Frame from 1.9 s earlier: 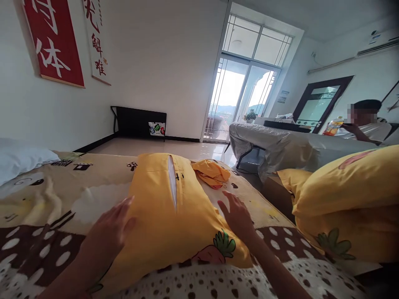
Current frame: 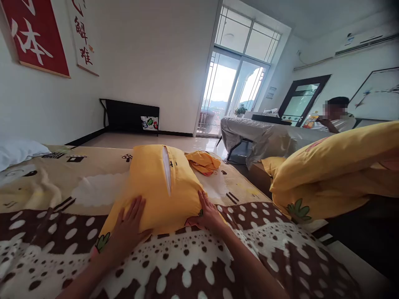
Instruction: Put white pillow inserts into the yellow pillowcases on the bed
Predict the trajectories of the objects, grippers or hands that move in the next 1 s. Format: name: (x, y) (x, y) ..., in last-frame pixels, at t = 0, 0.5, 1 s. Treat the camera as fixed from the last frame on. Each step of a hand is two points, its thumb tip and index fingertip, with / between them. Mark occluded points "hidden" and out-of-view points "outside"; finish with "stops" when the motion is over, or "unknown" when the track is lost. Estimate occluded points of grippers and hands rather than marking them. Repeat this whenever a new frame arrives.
left hand: (150, 227)/(145, 201) (139, 238)/(151, 226) (145, 234)/(152, 233)
right hand: (192, 218)/(199, 192) (193, 227)/(186, 218) (189, 224)/(187, 222)

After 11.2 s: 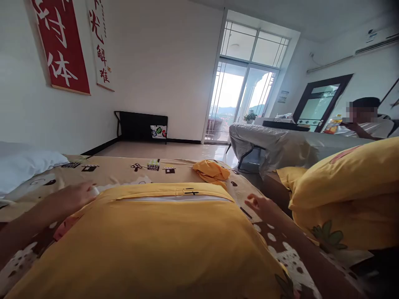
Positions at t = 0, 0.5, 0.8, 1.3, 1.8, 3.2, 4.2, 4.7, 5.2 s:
pillow in yellow pillowcase: (161, 237) (166, 226) (170, 222) (167, 218) (171, 218) (174, 213) (180, 210) (188, 211) (188, 211)
left hand: (102, 187)/(103, 180) (181, 197)/(180, 191) (172, 204)/(178, 194) (172, 193)/(176, 194) (174, 192)/(172, 200) (174, 197)/(171, 208) (189, 197)/(191, 200) (236, 203)/(234, 207) (236, 202)/(232, 205)
right hand: (244, 201)/(245, 203) (184, 199)/(186, 191) (194, 204)/(188, 193) (179, 225)/(179, 220) (210, 202)/(211, 207) (244, 204)/(240, 208) (243, 203)/(239, 206) (242, 203)/(242, 206) (242, 206)/(239, 208)

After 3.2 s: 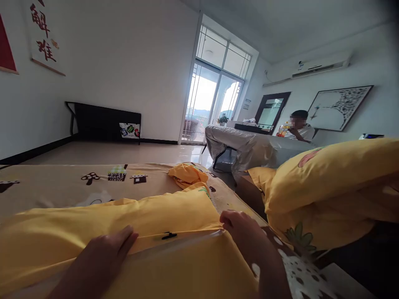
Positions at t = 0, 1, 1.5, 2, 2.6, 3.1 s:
pillow in yellow pillowcase: (137, 249) (146, 244) (158, 242) (159, 242) (140, 254) (130, 256)
left hand: (135, 229)/(131, 246) (158, 227)/(162, 229) (219, 221)/(217, 226) (219, 220)/(215, 224) (100, 238)/(82, 247) (52, 251)/(38, 255)
right hand: (228, 223)/(224, 229) (227, 220)/(223, 225) (225, 219)/(226, 223) (226, 224)/(222, 227) (226, 223)/(222, 227) (182, 217)/(182, 228)

